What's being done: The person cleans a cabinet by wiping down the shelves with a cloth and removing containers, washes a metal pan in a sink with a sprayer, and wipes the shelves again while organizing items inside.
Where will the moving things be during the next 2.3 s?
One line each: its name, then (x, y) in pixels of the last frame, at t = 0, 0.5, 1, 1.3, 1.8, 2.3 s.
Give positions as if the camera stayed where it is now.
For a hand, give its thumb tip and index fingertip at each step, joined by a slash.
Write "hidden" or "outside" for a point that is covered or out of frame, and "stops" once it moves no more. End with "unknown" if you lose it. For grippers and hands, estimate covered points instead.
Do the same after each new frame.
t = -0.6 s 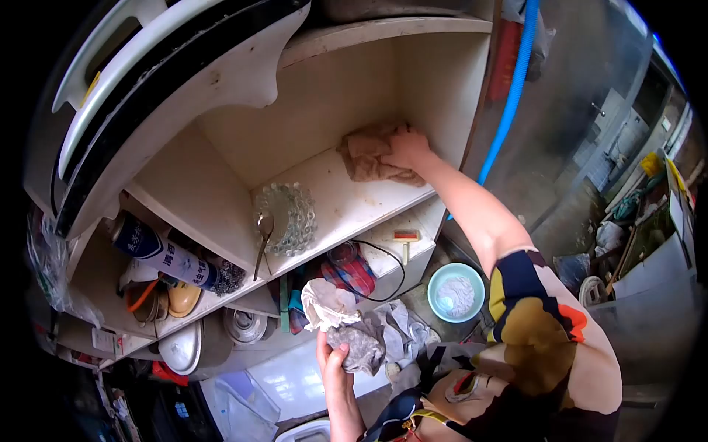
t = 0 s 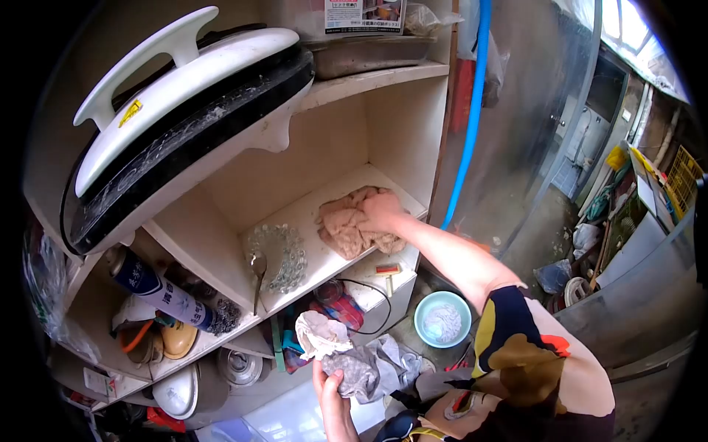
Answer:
brown cleaning cloth: (354, 222) (409, 125) (362, 140) (335, 156) (290, 185) (250, 213)
bundle of white and gray rags: (335, 354) (350, 333) (323, 350) (311, 358) (302, 351) (303, 355)
left hand: (340, 372)/(324, 345) (351, 352)/(340, 328) (328, 368)/(314, 348) (318, 377)/(304, 357) (308, 369)/(293, 350) (312, 372)/(297, 354)
right hand: (365, 224)/(368, 210) (412, 143)/(410, 128) (364, 133)/(361, 121) (296, 144)/(295, 133) (282, 157)/(278, 149) (266, 224)/(257, 222)

